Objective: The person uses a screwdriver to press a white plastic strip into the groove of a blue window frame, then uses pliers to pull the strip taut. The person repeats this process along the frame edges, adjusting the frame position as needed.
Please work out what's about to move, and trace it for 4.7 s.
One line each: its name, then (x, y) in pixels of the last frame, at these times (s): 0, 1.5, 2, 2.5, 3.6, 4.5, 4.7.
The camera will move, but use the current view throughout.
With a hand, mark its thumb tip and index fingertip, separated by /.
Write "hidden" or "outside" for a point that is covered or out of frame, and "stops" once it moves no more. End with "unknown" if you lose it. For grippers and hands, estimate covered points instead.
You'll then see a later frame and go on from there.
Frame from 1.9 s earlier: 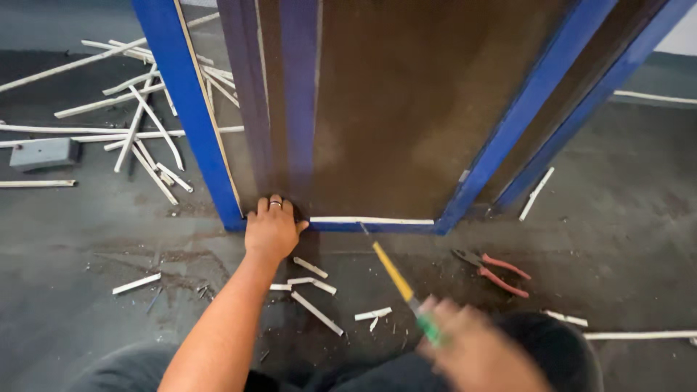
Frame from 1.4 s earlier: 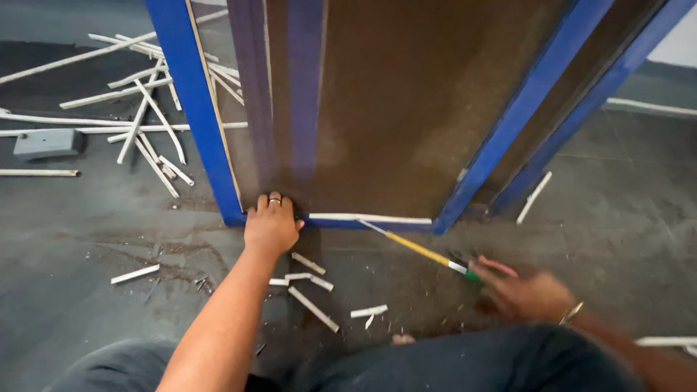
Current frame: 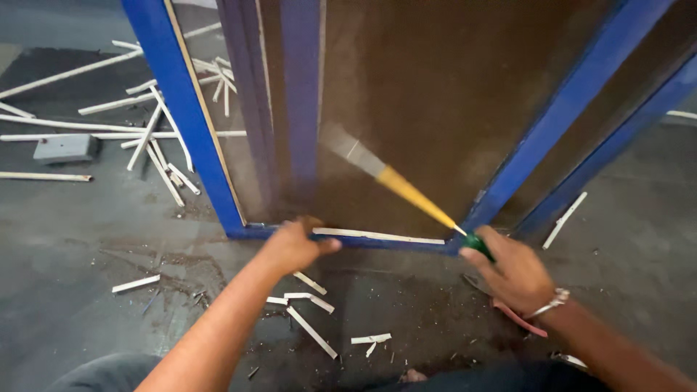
yellow screwdriver with green handle: (427, 207) (259, 241) (296, 237) (307, 237) (326, 232) (323, 234) (321, 235)
blue window frame with mesh: (359, 118) (369, 132) (372, 133) (372, 127) (353, 128) (350, 117) (346, 123)
long white plastic strip: (365, 234) (399, 239) (399, 239) (371, 234) (369, 227) (360, 215) (448, 224)
left hand: (339, 249)/(318, 225) (212, 248)/(228, 235) (262, 244)/(257, 232) (271, 245)/(266, 232) (288, 228)/(290, 220) (292, 236)/(281, 226) (289, 234)/(276, 228)
right hand: (463, 253)/(472, 245) (344, 241)/(325, 232) (339, 240)/(323, 231) (548, 186)/(565, 179) (522, 197)/(506, 202) (351, 216)/(359, 211) (474, 213)/(481, 213)

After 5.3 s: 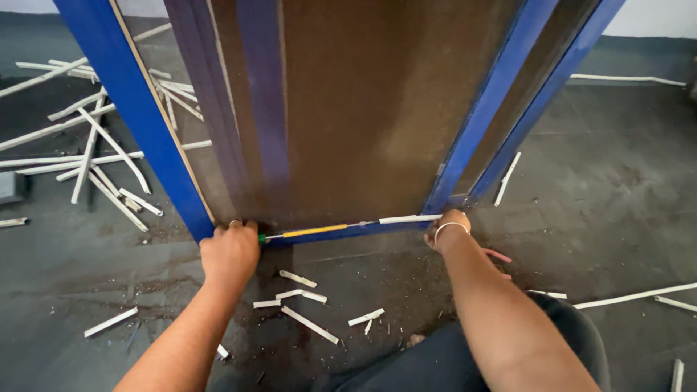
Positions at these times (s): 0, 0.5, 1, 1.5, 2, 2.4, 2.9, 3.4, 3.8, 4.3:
yellow screwdriver with green handle: (294, 233) (291, 233) (302, 230) (271, 229) (307, 195) (411, 227) (466, 236) (464, 237) (450, 243) (456, 223)
blue window frame with mesh: (310, 118) (312, 115) (301, 115) (262, 125) (256, 127) (255, 132) (259, 141) stops
long white plastic strip: (418, 218) (346, 213) (484, 235) (521, 212) stops
left hand: (245, 235)/(246, 235) (244, 236)/(244, 238) (277, 244)/(258, 230) (248, 242)/(233, 224) (288, 238)/(284, 229) (318, 259)/(306, 232) (283, 243)/(274, 236) stops
right hand: (443, 209)/(434, 207) (340, 231)/(343, 230) (464, 190)/(491, 179) (406, 209)/(423, 205) (362, 245)/(352, 222) (430, 237)/(435, 232) (492, 250)/(500, 244) (491, 252)/(503, 257) (469, 251)/(470, 255) (472, 228)/(477, 225)

